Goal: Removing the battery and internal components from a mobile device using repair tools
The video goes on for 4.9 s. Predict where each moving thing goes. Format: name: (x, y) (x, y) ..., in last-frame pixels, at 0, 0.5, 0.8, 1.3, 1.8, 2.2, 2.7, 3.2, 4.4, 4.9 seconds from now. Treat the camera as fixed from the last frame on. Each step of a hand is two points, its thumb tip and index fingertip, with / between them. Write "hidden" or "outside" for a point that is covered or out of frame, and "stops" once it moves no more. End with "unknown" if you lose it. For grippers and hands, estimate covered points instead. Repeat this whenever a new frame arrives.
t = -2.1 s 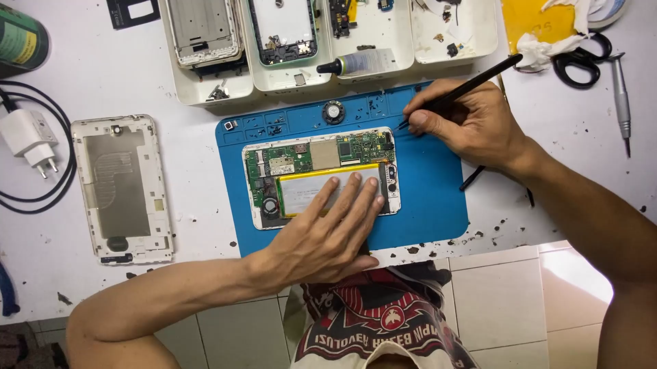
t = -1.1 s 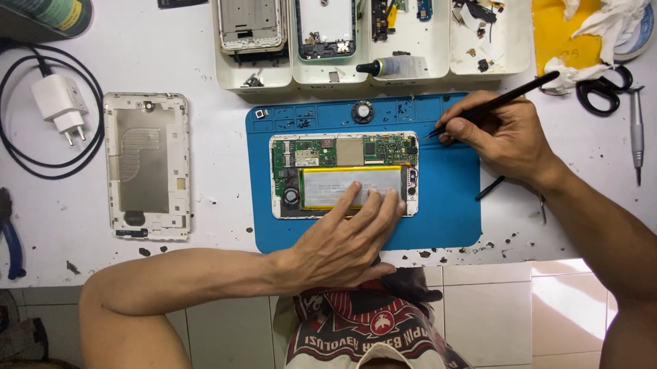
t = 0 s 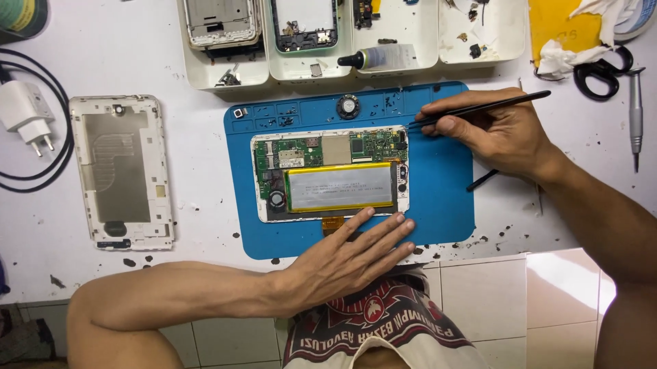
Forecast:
black tweezers: (479, 110) (478, 106) (476, 91) (481, 97) stops
left hand: (361, 252)/(413, 245) (372, 291)/(416, 255) (363, 296)/(395, 219) (365, 279)/(392, 216) (350, 252)/(396, 215) (358, 244)/(397, 215) stops
right hand: (440, 128)/(423, 112) (436, 124)/(422, 109) (434, 109)/(422, 97) (429, 121)/(424, 109) stops

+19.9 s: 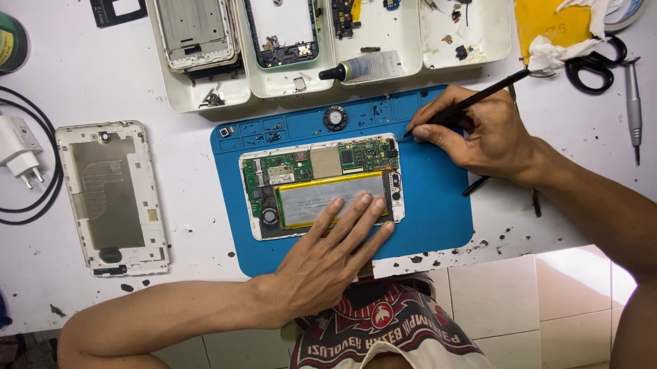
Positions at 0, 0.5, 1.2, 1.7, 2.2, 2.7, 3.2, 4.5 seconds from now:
black tweezers: (466, 104) (472, 97) (462, 107) (461, 115) (475, 84) (465, 99) stops
left hand: (351, 261)/(392, 227) (353, 261)/(393, 225) (353, 260)/(393, 225) (354, 262)/(393, 225) (368, 313)/(400, 230) (372, 230)/(375, 194) (371, 235)/(381, 187) (371, 233)/(380, 186)
right hand: (416, 131)/(415, 120) (419, 123)/(421, 114) (414, 131)/(416, 122) (414, 137)/(416, 125) (426, 117)/(428, 112) (415, 128)/(422, 114) stops

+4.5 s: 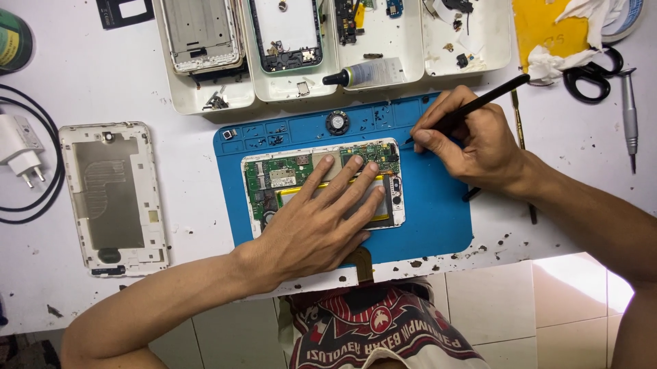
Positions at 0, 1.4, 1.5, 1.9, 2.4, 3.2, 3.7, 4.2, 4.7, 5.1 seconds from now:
black tweezers: (467, 109) (467, 114) (467, 114) (466, 118) (468, 112) (467, 118) (468, 114) (466, 125) (470, 116) (467, 117)
right hand: (416, 135)/(425, 121) (418, 137)/(424, 122) (417, 138)/(423, 124) (416, 143)/(421, 130) (417, 140)/(423, 123) (416, 141)/(422, 130) (417, 140)/(423, 127) (414, 146)/(417, 133) (419, 139)/(425, 125) (417, 143)/(422, 130)

